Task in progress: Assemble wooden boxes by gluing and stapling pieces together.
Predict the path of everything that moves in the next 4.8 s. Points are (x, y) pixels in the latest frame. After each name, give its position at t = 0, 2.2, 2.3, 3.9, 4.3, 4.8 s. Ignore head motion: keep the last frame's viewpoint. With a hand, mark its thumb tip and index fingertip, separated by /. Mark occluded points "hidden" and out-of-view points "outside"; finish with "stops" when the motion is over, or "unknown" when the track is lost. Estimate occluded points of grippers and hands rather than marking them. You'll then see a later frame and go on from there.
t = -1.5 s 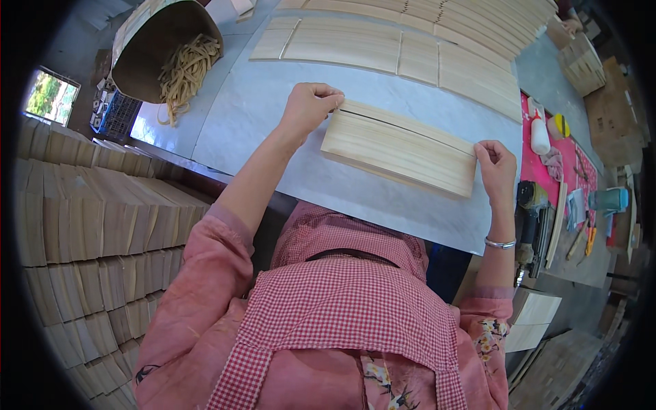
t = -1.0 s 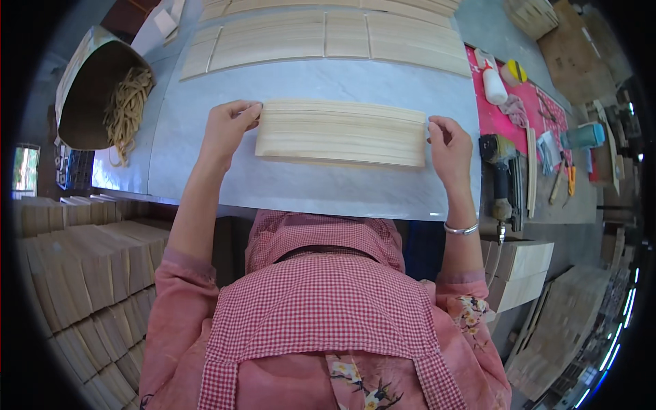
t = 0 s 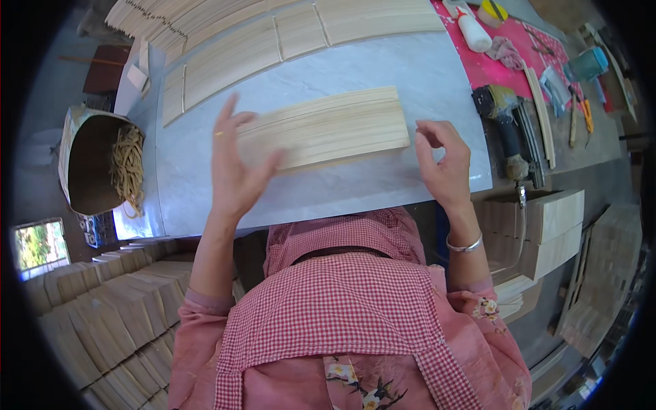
wooden box with bottom panel: (323, 130) (328, 122) (327, 123) hidden (305, 137) (306, 138)
yellow pneumatic nail gun: (504, 125) (504, 125) (504, 125) (461, 117) (452, 95) (441, 80)
left hand: (287, 152)/(264, 117) (358, 146)/(351, 84) (359, 146)/(352, 83) unknown
right hand: (419, 139)/(418, 126) (407, 141)/(405, 131) (411, 141)/(411, 129) (451, 140)/(463, 137) (444, 119)/(458, 118) (442, 102)/(456, 107)

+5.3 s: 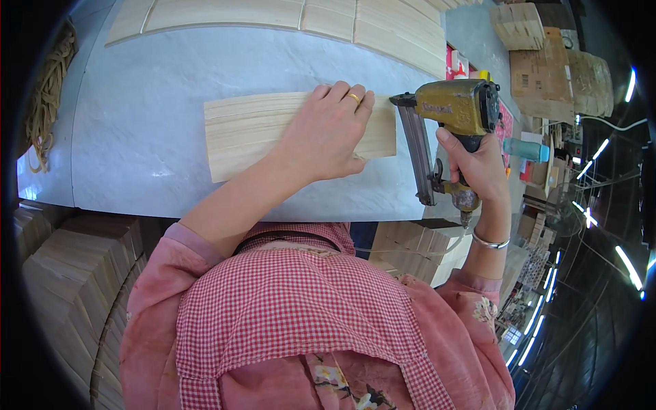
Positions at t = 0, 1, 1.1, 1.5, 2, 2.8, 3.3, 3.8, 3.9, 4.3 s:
wooden box with bottom panel: (292, 133) (307, 130) (301, 131) (333, 117) (331, 119) (324, 122) (311, 110) (298, 107) (300, 123) (304, 131)
yellow pneumatic nail gun: (453, 123) (470, 150) (468, 163) (440, 179) (434, 175) (351, 203) (328, 175) (337, 153) (340, 132) (344, 101)
left hand: (361, 146)/(366, 94) (263, 165)/(267, 90) (237, 165)/(238, 100) (283, 145)/(286, 90) (283, 144)/(286, 88) (279, 157)/(283, 85) (280, 160)/(277, 80) (275, 143)/(262, 84) (271, 125)/(259, 92) (280, 108)/(267, 105)
right hand: (440, 135)/(446, 143) (454, 159)/(459, 162) (453, 173)/(458, 175) (428, 189)/(435, 189) (419, 190)/(429, 181) (343, 222)/(359, 203) (328, 193)/(347, 182) (337, 176)/(356, 153) (341, 158)/(362, 142) (343, 140)/(360, 107)

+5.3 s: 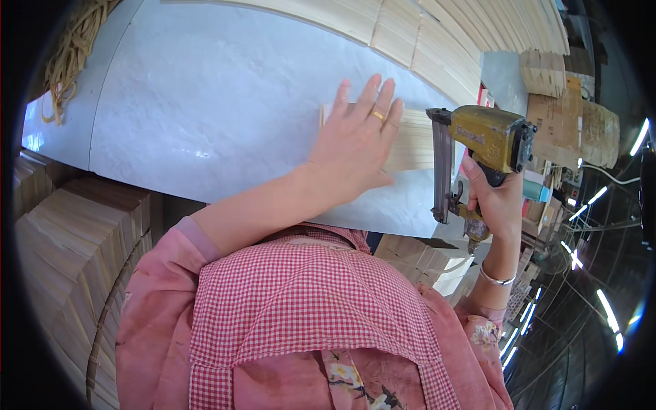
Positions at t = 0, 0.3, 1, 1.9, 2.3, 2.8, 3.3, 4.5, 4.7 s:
wooden box with bottom panel: (398, 140) (401, 144) (401, 142) (215, 164) (212, 320) hidden hidden hidden hidden
yellow pneumatic nail gun: (482, 149) (477, 148) (474, 143) (458, 189) hidden hidden hidden (467, 194) (467, 194)
grooved folding wooden box frame: (373, 25) (373, 25) (373, 25) (373, 25) (373, 25) (369, 15) (367, 9) (364, 46) (340, 64)
left hand: (380, 149)/(388, 104) (384, 165)/(396, 119) (382, 167)/(396, 120) (180, 220)/(191, 191) (224, 344)/(226, 333) (200, 344)/(201, 334) (187, 300)/(185, 286) (159, 70)/(156, 66) (177, 112)/(196, 87)
right hand: (464, 164)/(471, 158) (458, 164)/(465, 158) (462, 160)/(466, 160) (466, 187)/(479, 180) (452, 103)/(453, 95) (416, 118)/(422, 98) (442, 94)/(449, 81) (430, 110)/(429, 105) (400, 118)/(393, 108)

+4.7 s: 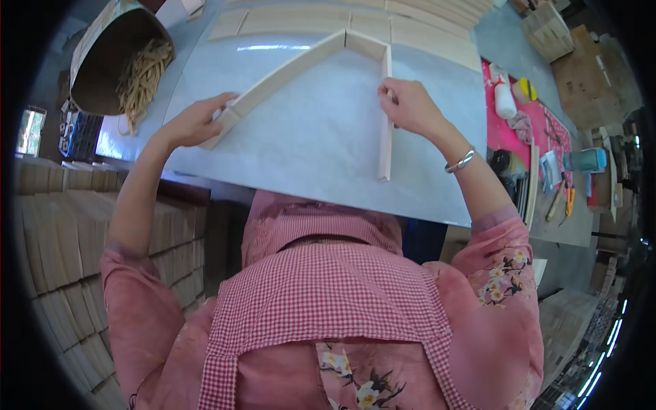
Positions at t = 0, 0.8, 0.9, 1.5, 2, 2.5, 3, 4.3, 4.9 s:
grooved folding wooden box frame: (323, 72) (319, 108) (321, 109) (312, 111) (299, 138) (297, 137) (315, 131) (355, 130) (349, 134)
tan rubber band: hidden hidden hidden hidden hidden hidden (213, 66) (332, 132) (356, 164)
left hand: (215, 125)/(229, 110) (265, 114)/(265, 102) (268, 115)/(266, 103) (275, 157)/(263, 108) (301, 172)/(290, 112) (299, 172)/(292, 113) (296, 167)/(291, 113) (294, 167)/(282, 110) (284, 172)/(273, 118)
right hand: (392, 102)/(386, 97) (333, 136)/(341, 128) (335, 134)/(342, 126) (336, 130)/(336, 118) (168, 91)/(168, 86) (169, 91)/(170, 90) (195, 49)/(201, 48) (339, 183)/(336, 173) (430, 137)/(422, 117)

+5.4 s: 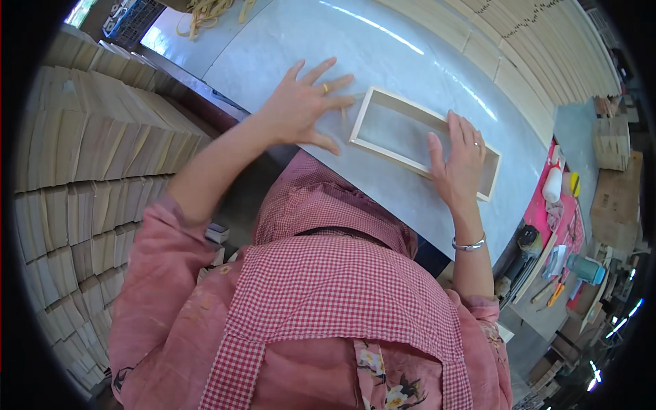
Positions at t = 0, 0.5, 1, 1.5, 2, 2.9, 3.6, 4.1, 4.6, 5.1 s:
grooved folding wooden box frame: (423, 141) (428, 143) (422, 141) (422, 146) (430, 120) (421, 115) (421, 115) (421, 115) (422, 110) (423, 116)
tan rubber band: (400, 164) (377, 152) (380, 146) (383, 140) (387, 134) (405, 134) (405, 134) (405, 134) (412, 131) (413, 135)
white glue bottle with red nozzle: (552, 183) (552, 183) (552, 183) (552, 183) (552, 183) (555, 181) (576, 186) (479, 146) (466, 126) (456, 118)
left hand: (333, 134)/(351, 93) (353, 122)/(349, 126) (350, 132)/(343, 130) (348, 142)/(349, 129) (355, 70)/(355, 80) (284, 71)/(289, 77) (330, 100)/(330, 107) (343, 107)/(344, 100) (360, 87)/(365, 85) (362, 90)/(363, 92)
right hand: (433, 139)/(449, 115) (363, 145)/(385, 136) (432, 165)/(449, 151) (487, 197)/(481, 188) (510, 160)/(493, 157) (543, 179)/(555, 187) (569, 187)/(575, 196) (495, 152)/(503, 148) (481, 133)/(486, 124) (470, 123)/(481, 116)

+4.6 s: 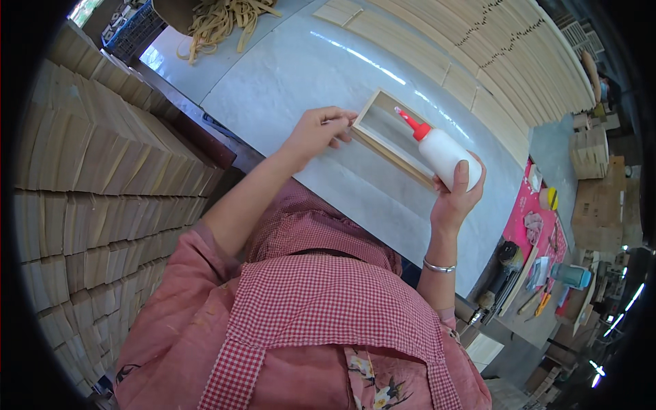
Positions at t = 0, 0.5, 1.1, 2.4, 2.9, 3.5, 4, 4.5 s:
white glue bottle with red nozzle: (446, 156) (437, 148) (423, 153) (432, 121) (473, 163) (504, 203) (501, 228) (458, 208)
left hand: (350, 122)/(354, 119) (351, 123)/(351, 125) (342, 145)/(350, 130) (339, 146)/(349, 130) stops
right hand: (459, 161)/(464, 153) (450, 153)/(460, 146) (433, 159)/(452, 142) (431, 125)/(458, 114) (475, 164)/(497, 160) (506, 204)/(522, 204) (504, 230)/(520, 228) (464, 216)/(481, 206)

